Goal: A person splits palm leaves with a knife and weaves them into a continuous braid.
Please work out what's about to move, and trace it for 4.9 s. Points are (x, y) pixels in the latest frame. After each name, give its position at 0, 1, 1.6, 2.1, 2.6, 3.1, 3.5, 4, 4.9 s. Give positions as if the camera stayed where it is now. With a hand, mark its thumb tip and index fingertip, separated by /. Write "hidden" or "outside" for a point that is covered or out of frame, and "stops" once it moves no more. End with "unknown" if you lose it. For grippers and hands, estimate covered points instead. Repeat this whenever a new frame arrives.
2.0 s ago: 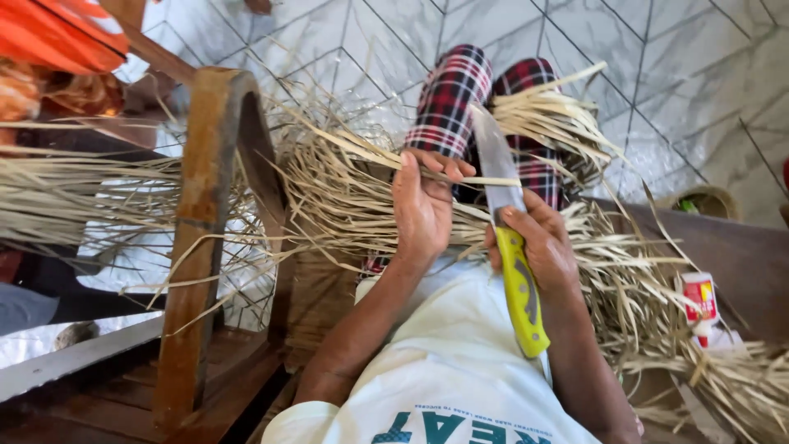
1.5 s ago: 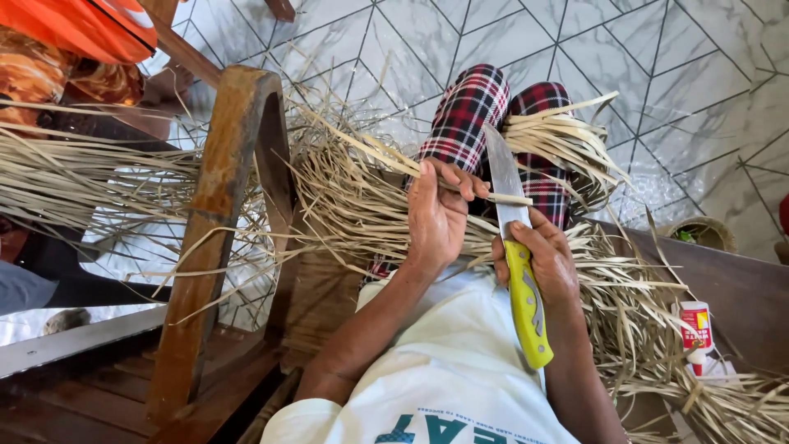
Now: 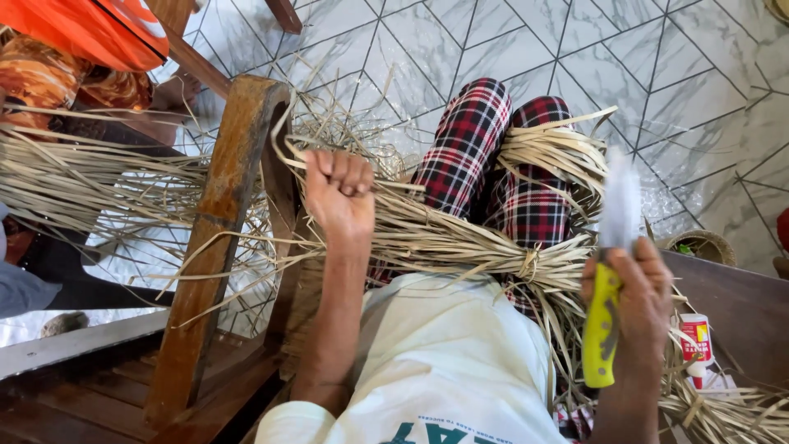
knife with yellow-green handle: (609, 264) (485, 283) (455, 272) stops
pair of long dried palm leaf strips: (308, 164) (397, 166) (470, 202) (494, 216) (500, 219) stops
left hand: (328, 150)/(336, 177) (379, 150)/(407, 141) (484, 201)/(537, 197) (507, 208)/(547, 208) (512, 213)/(548, 215) (516, 214)/(550, 217) (516, 211)/(550, 216) (520, 205)/(551, 217) (515, 209)/(548, 215)
right hand: (600, 252)/(596, 247) (474, 303)/(470, 284) (531, 251)/(529, 232) (535, 257)/(537, 229) (533, 259)/(534, 233) (533, 257)/(533, 234) (535, 257)/(533, 234) (535, 254)/(532, 233) (541, 253)/(533, 233)

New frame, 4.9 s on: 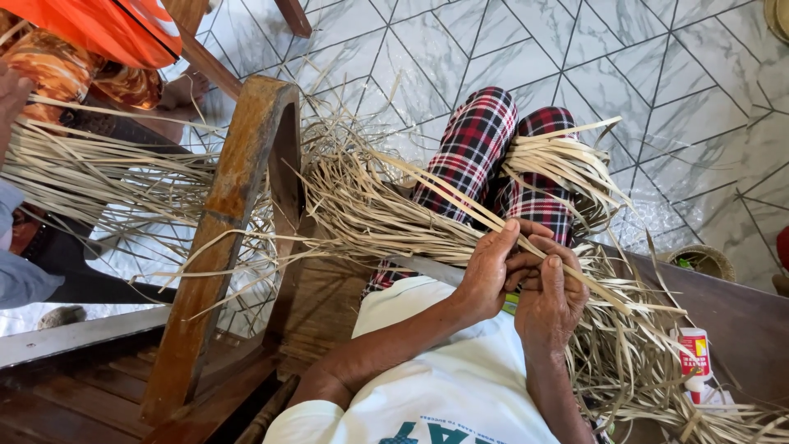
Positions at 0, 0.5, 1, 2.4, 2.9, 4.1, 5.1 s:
pair of long dried palm leaf strips: (505, 228) (504, 227) (504, 228) (502, 227) (501, 227) (485, 216) (464, 203)
left hand: (520, 217)/(552, 224) (518, 221)/(549, 227) (518, 220)/(550, 228) (519, 218)/(550, 225) (519, 219)/(548, 225) (470, 200)/(506, 203) (485, 205)/(518, 215)

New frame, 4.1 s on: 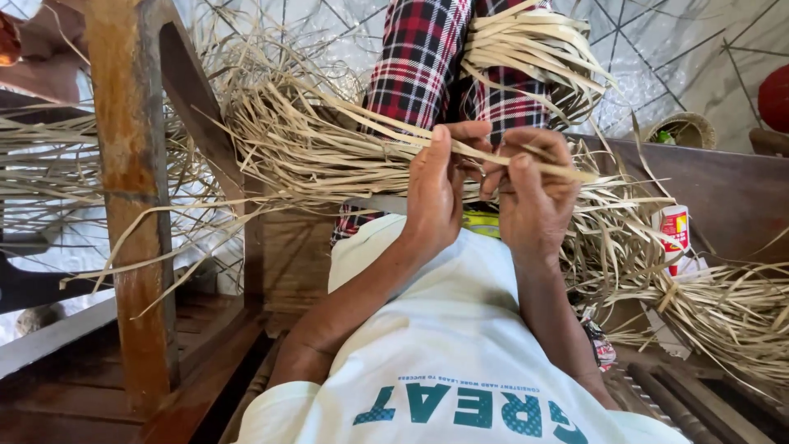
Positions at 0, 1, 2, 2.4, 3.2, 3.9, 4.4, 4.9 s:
knife with yellow-green handle: (464, 218) (464, 218) (440, 213) (476, 216) hidden (465, 172) (459, 173) (471, 164)
pair of long dried palm leaf strips: (441, 142) (412, 128) (405, 70) (442, 71) (680, 150) (532, 115) (532, 119) (518, 126)
left hand: (419, 123)/(467, 118) (439, 127)/(483, 132) (434, 122)/(458, 123) (468, 159)/(482, 190) (443, 179)/(448, 188) (447, 174)/(452, 184) (453, 178)/(438, 203) (359, 210)/(355, 230)
right hand: (518, 157)/(516, 131) (521, 160)/(525, 139) (454, 233)/(447, 191) (467, 237)/(468, 176) (762, 74)/(764, 74) (453, 171)/(457, 157) (447, 172)/(445, 161) (460, 166)/(455, 171)

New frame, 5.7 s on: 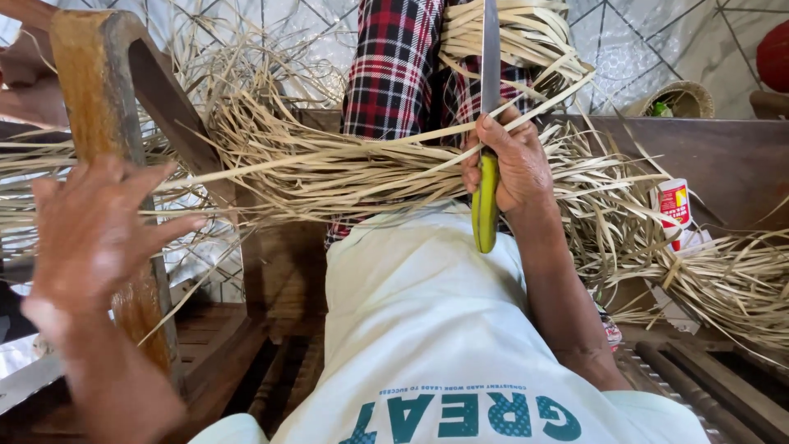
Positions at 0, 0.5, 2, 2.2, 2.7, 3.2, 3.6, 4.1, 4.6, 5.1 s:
knife with yellow-green handle: (489, 130) (487, 132) (449, 166) (464, 160) (523, 133) (491, 137) (483, 145) (481, 157) (510, 159) (591, 151)
pair of long dried palm leaf strips: (456, 138) (437, 155) (397, 186) (391, 191) (404, 156) (396, 179) (415, 156) (420, 163) (392, 165) (339, 142)
left hand: (209, 222)/(174, 173) (474, 166)/(456, 147) (385, 204)/(376, 217) (345, 216)/(339, 229) (210, 195)/(211, 210) (475, 162)/(466, 124) (460, 143)/(459, 148) (464, 152)/(460, 162) (352, 178)/(350, 185) (228, 145)/(222, 168)
right hand: (479, 120)/(485, 137) (474, 120)/(477, 111) (438, 163)/(439, 163) (452, 156)/(451, 158) (510, 127)/(512, 144) (483, 130)/(490, 136) (475, 146)/(472, 147) (471, 153)/(473, 171) (508, 145)/(501, 154) (590, 133)/(584, 142)

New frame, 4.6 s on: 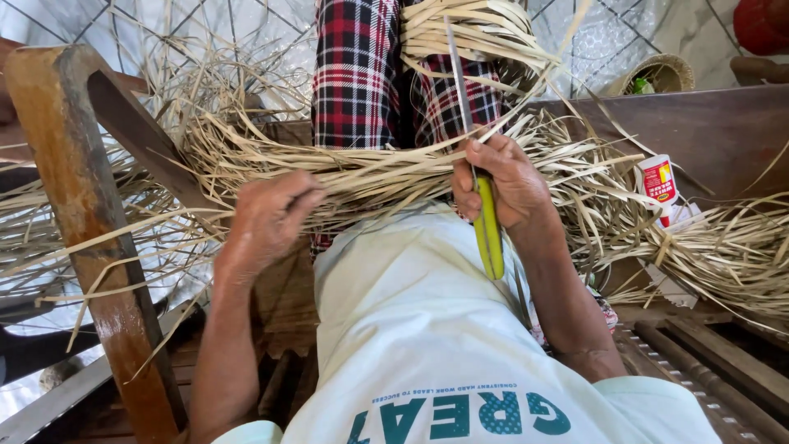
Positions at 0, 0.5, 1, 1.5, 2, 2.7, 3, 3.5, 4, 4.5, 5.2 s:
knife with yellow-green handle: (475, 158) (549, 145) (500, 195) (392, 190) (410, 173) (500, 156) (539, 164) (498, 206) (406, 229) (368, 253) (368, 253)
pair of long dried palm leaf strips: (357, 175) (299, 160) (218, 182) (277, 190) (293, 195) (338, 171) (314, 167) (117, 127) (291, 169) (359, 196) (455, 192)
left hand: (319, 192)/(318, 200) (192, 172)/(189, 196) (251, 124)/(263, 140) (354, 175)/(355, 168) (352, 182)/(358, 186) (195, 182)/(206, 186) (142, 167)/(154, 197) (110, 147)/(123, 157) (307, 176)/(308, 195) (400, 192)/(417, 207) (512, 198)/(522, 169)
right hand: (471, 144)/(465, 154) (547, 126)/(543, 135) (503, 209)/(494, 200) (392, 206)/(383, 177) (401, 162)/(402, 173) (494, 145)/(494, 160) (534, 138)/(532, 153) (494, 206)/(494, 210) (388, 244)/(374, 201) (525, 163)/(505, 178) (527, 186)/(530, 159)

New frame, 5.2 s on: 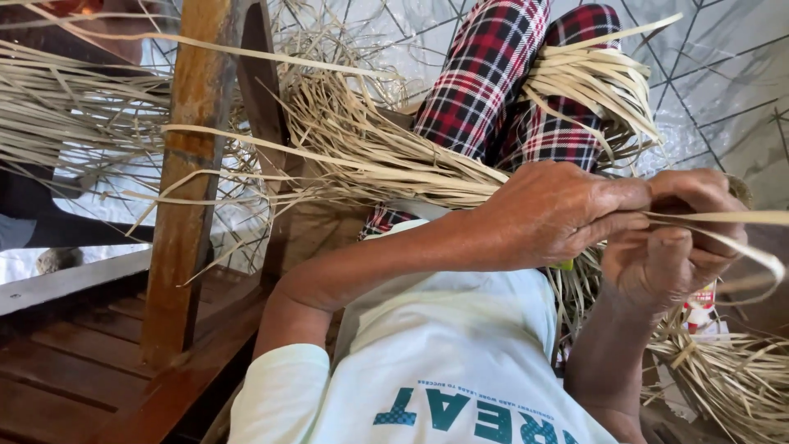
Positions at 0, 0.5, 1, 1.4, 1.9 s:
pair of long dried palm leaf strips: (579, 207) (550, 174) (495, 114) (591, 169) (590, 131)
left hand: (641, 229)/(651, 208) (604, 183)/(591, 189) (487, 121)/(483, 129) (610, 187)/(617, 190) (439, 82)/(437, 93)
right hand: (667, 220)/(673, 199) outside (760, 180)/(713, 189) (686, 211)/(681, 205) outside/(785, 183)

